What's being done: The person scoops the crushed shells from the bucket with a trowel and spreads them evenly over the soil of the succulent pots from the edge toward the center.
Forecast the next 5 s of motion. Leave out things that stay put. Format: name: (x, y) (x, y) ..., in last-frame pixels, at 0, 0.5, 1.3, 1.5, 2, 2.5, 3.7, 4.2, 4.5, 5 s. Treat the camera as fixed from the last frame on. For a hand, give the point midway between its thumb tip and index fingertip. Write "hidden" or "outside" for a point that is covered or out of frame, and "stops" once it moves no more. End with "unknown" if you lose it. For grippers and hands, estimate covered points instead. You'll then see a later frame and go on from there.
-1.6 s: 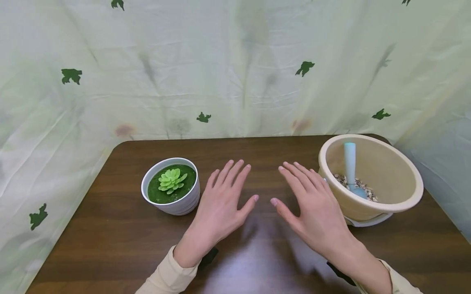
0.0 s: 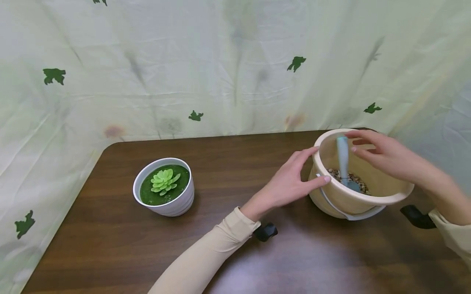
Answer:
light blue trowel: (344, 168) (345, 168) (352, 156) (353, 159) (363, 167) (358, 170) (351, 160) (359, 159) (372, 156) (375, 154)
right hand: (339, 143) (338, 144) (357, 139) (356, 142) (360, 151) (353, 152) (356, 142) (380, 142) (403, 138) unknown

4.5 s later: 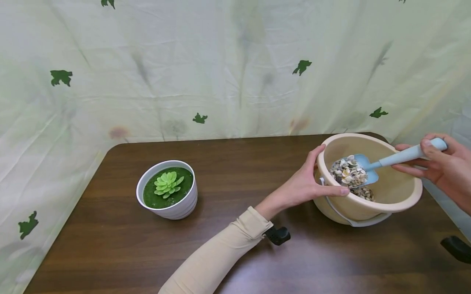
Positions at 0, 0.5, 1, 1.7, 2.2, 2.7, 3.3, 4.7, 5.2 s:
light blue trowel: (380, 163) (383, 161) (386, 158) (379, 157) (366, 156) (345, 154) (310, 151) (232, 165) (223, 166)
left hand: (327, 166) (325, 166) (305, 178) (251, 207) (203, 223) (140, 223) (138, 196) (150, 184) (149, 184)

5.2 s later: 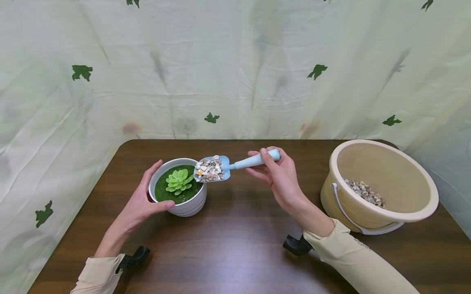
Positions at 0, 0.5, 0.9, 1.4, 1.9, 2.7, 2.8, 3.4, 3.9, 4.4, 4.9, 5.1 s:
left hand: (161, 181) (165, 182) (162, 182) (163, 183) (164, 184) (165, 184) (165, 185) stops
right hand: (255, 152) (253, 148) (251, 146) (249, 146) (249, 145) (248, 144) (247, 144) (248, 144) stops

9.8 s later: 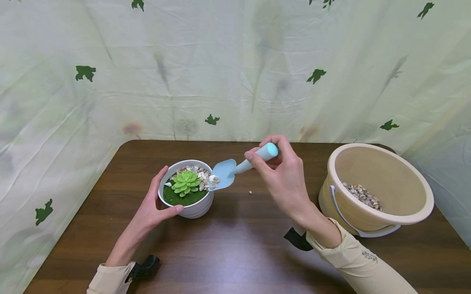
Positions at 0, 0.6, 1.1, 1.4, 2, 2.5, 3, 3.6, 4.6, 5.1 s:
light blue trowel: (238, 168) (240, 170) (259, 163) (272, 163) (312, 158) (370, 145) (397, 152) (381, 170) (370, 172) (364, 180)
left hand: (169, 185) (169, 186) (167, 186) (162, 192) (160, 218) (210, 237) (258, 222) (307, 198) (340, 175) (339, 175)
right hand: (246, 153) (250, 152) (281, 145) (298, 146) (346, 141) (415, 127) (433, 132) (389, 152) (376, 153) (363, 159)

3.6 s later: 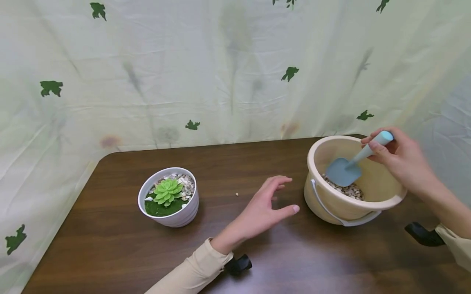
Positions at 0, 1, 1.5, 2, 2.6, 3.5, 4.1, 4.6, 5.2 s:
light blue trowel: (355, 159) (346, 163) (341, 171) (335, 172) (345, 172) (366, 160) (376, 156) (354, 159) (323, 163)
left hand: (289, 194) (318, 168) (317, 168) (318, 169) (317, 169) (317, 169) (301, 186) (269, 216) (219, 238)
right hand: (361, 142) (350, 143) (339, 150) (328, 149) (350, 150) (390, 140) (405, 139) unknown

